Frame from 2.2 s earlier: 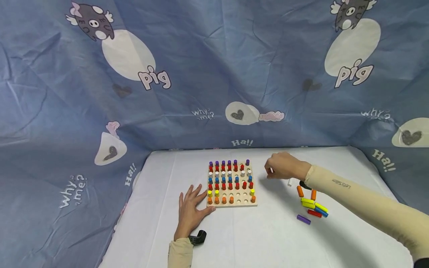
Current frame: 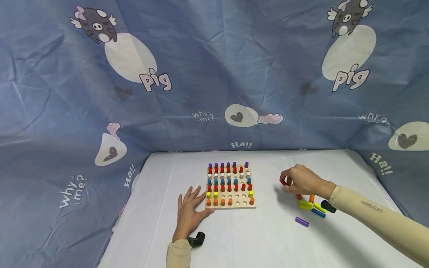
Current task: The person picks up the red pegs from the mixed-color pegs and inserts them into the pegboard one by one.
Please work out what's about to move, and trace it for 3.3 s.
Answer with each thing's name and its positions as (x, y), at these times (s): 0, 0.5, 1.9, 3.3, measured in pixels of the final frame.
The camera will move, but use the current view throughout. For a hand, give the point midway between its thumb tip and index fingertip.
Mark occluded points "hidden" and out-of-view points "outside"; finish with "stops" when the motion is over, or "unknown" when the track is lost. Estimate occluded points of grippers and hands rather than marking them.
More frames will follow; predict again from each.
red peg: (285, 182) (268, 169) (248, 168) (248, 168)
right hand: (278, 186) (262, 171) (242, 167) (242, 169)

